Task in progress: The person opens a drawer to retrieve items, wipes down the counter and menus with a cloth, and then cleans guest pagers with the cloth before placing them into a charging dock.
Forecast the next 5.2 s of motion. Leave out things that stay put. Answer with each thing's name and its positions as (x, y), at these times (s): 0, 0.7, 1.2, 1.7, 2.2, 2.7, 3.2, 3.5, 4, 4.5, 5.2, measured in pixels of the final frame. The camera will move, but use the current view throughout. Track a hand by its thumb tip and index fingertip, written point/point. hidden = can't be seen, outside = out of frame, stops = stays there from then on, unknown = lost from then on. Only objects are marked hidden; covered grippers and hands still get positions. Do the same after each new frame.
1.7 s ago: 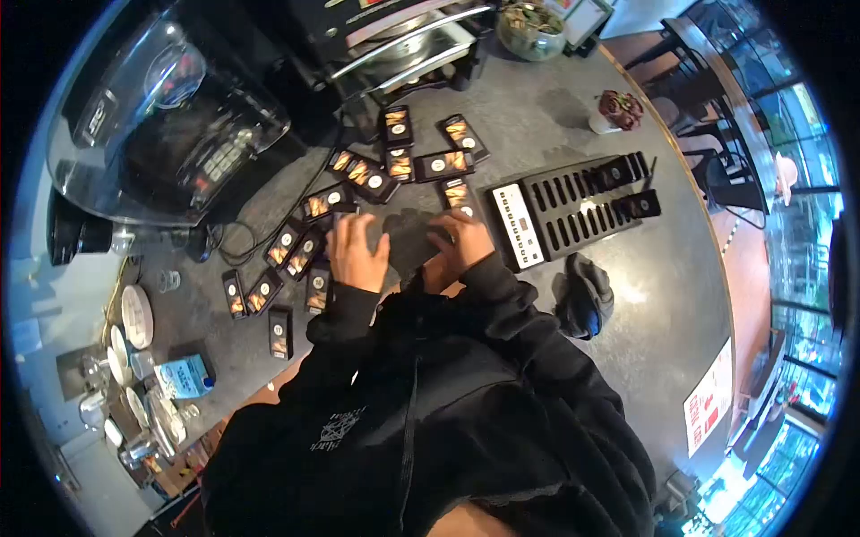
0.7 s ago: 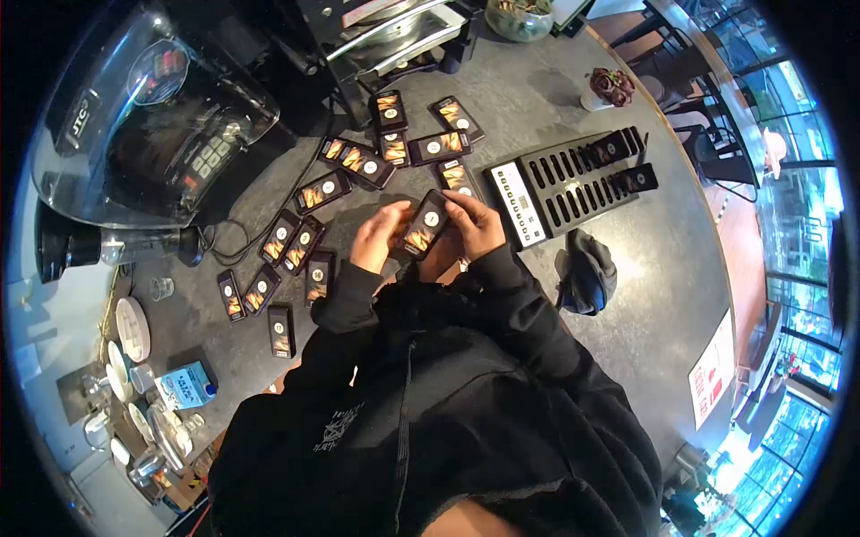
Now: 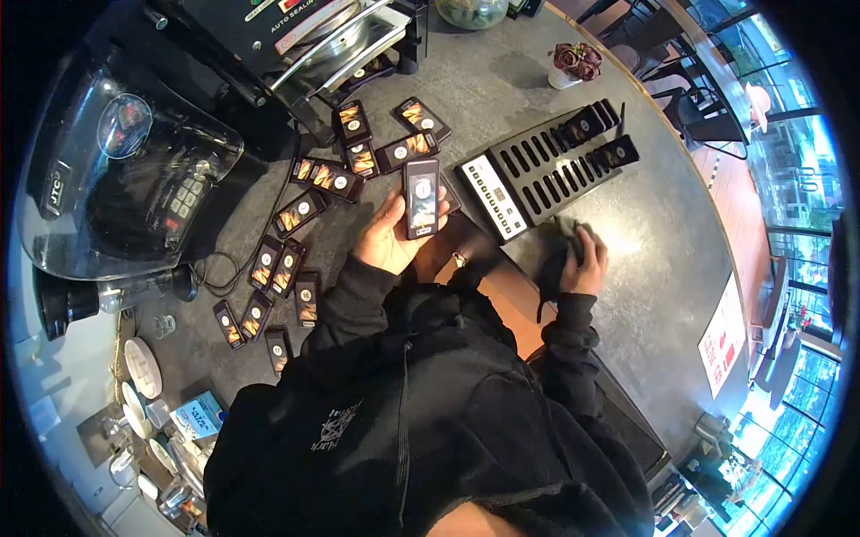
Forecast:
grey cloth with blue trim: (559, 258) (404, 182) (431, 207) (469, 210) (475, 216) (540, 232) (598, 266) stops
black guest pager: (422, 199) (412, 155) (429, 166) (439, 190) (443, 195) (460, 181) (522, 181) (542, 193) stops
left hand: (399, 198)/(421, 177) (391, 171)/(407, 147) (407, 183)/(430, 160) (443, 194)/(440, 162) (455, 205)/(464, 180) (472, 182)/(466, 160) (541, 204)/(530, 159) (556, 211)/(554, 168) (547, 213)/(556, 174) (519, 210)/(534, 172) (378, 214)/(374, 203)
right hand: (569, 249)/(577, 228) (421, 210)/(407, 183) (441, 223)/(433, 199) (476, 178)/(482, 144) (476, 209)/(479, 171) (546, 250)/(551, 221) (575, 239)/(590, 215) (564, 226)/(579, 203) (555, 226)/(568, 202) (555, 230)/(567, 206) (404, 158)/(394, 133)

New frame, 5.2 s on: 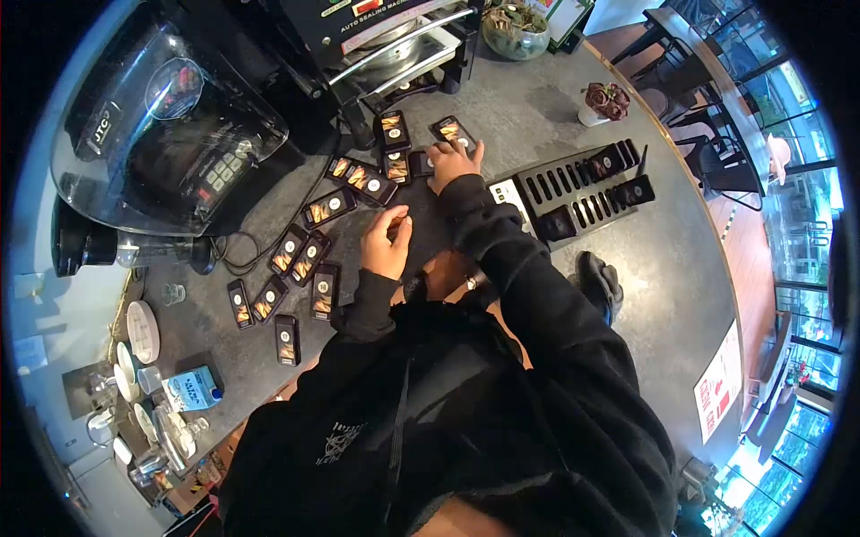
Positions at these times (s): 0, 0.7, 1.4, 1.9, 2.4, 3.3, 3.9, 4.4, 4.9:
grey cloth with blue trim: (599, 285) (599, 285) (619, 279) (567, 235) (575, 259) (597, 289) stops
black guest pager: (430, 162) (496, 206) (536, 238) (532, 252) (551, 245) (547, 204) (584, 177) (555, 181) (552, 184)
left hand: (407, 220)/(405, 209) (469, 196)/(498, 197) (529, 215)/(552, 220) (533, 222)/(560, 230) (552, 223)/(569, 220) (538, 188)/(545, 183) (576, 166)/(584, 153) (545, 171)/(559, 153) (538, 181)/(565, 159)
right hand: (436, 172)/(430, 147) (493, 213)/(524, 195) (621, 285)/(634, 270) (557, 262)/(570, 243) (589, 241)/(598, 225) (597, 296)/(610, 274) (608, 193)/(617, 175) (571, 191)/(577, 184) (568, 186)/(565, 184)

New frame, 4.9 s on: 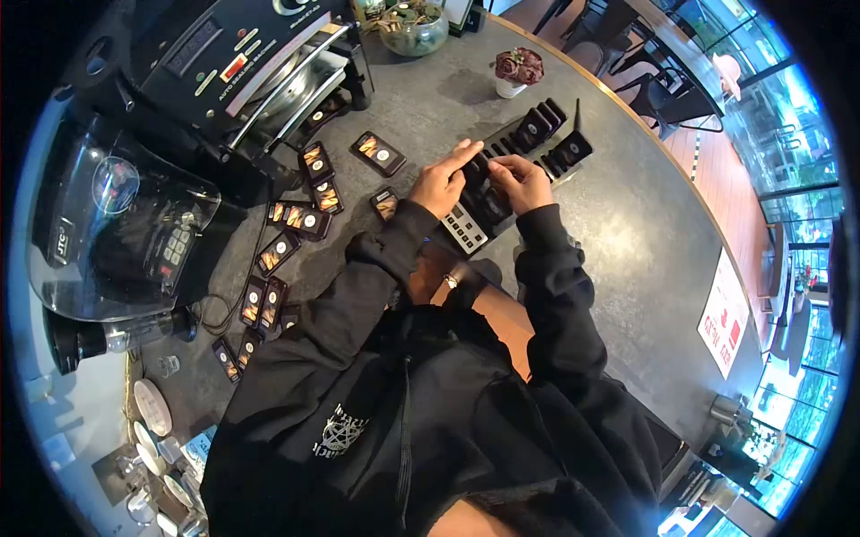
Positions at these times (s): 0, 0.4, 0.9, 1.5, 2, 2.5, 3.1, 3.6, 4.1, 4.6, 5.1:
grey cloth with blue trim: (551, 258) (551, 258) (551, 258) (551, 258) (551, 258) (551, 258) (551, 258) (542, 255) (432, 264) (497, 269) (504, 280)
black guest pager: hidden (271, 381) (271, 381) (267, 382) (273, 374) (298, 293) (413, 262) (432, 254) (447, 240) (480, 288) (493, 269)
black guest pager: (308, 220) (301, 216) (317, 253) (333, 257) stops
black guest pager: (277, 252) (277, 252) (277, 252) (277, 252) (284, 237) stops
black guest pager: (271, 303) (271, 303) (271, 303) (270, 301) (285, 278) stops
black guest pager: (289, 320) (289, 320) (289, 320) (289, 320) (295, 340) (300, 324) (305, 304) stops
left hand: (458, 171)/(478, 141) (340, 206)/(331, 191) (358, 273)/(345, 252) (250, 383)/(241, 379) (287, 383)/(261, 381) (314, 311)/(279, 292) (389, 243)/(424, 247) (411, 232)/(446, 239) (425, 242)/(447, 244) (470, 277)/(482, 263) (493, 267)/(493, 237)
right hand: (492, 166)/(491, 165) (489, 215)/(487, 204) (373, 250)/(369, 241) (290, 309)/(275, 296) (313, 350)/(295, 342) (313, 286)/(313, 274) (440, 252)/(440, 241) (535, 266)/(547, 247) (429, 294)/(433, 273) (500, 295)/(510, 273) (509, 286)/(510, 262)

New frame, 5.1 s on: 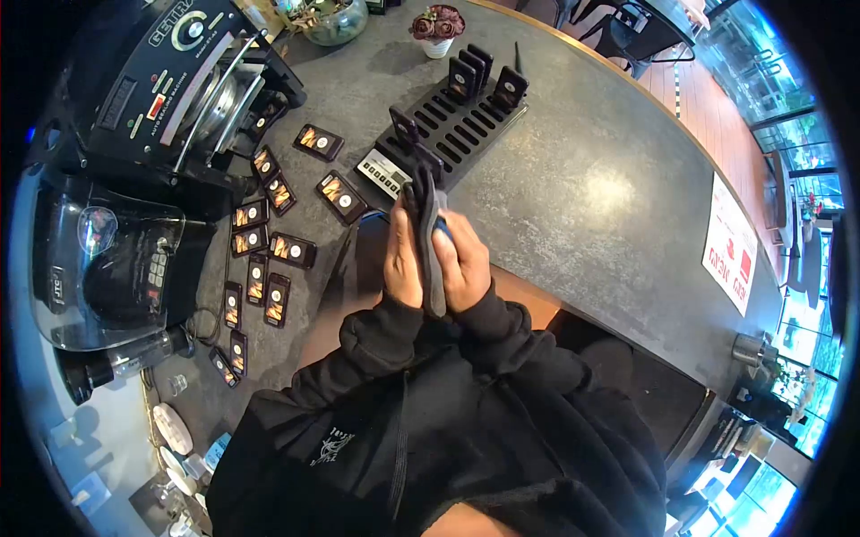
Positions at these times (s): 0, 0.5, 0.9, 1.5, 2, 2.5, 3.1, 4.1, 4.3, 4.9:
grey cloth with blue trim: (429, 231) (509, 208) (522, 243) (522, 243) (522, 243) (522, 243) (522, 243) (522, 243) (522, 243) (505, 212)
black guest pager: (413, 222) (402, 206) (421, 180) (454, 75) (452, 83) stops
black guest pager: (265, 164) (265, 164) (265, 164) (265, 164) (265, 164) (265, 164) (264, 163) (360, 232) (383, 225) (429, 222)
left hand: (409, 218)/(415, 190) (374, 189)/(377, 176) (401, 167)/(402, 147) (431, 73)/(447, 42) (435, 89)/(441, 62) (434, 76)/(435, 52) (286, 174)/(272, 162) (327, 251)/(336, 210) (343, 232)/(356, 176) (403, 203)/(430, 198)
right hand: (435, 236)/(435, 212) (514, 233)/(514, 206) (473, 195)/(477, 162) (469, 81)/(477, 70) (460, 89)/(465, 72) (474, 104)/(465, 70) (384, 234)/(378, 222) (375, 265)/(383, 216) (385, 266)/(401, 217) (520, 224)/(532, 205)

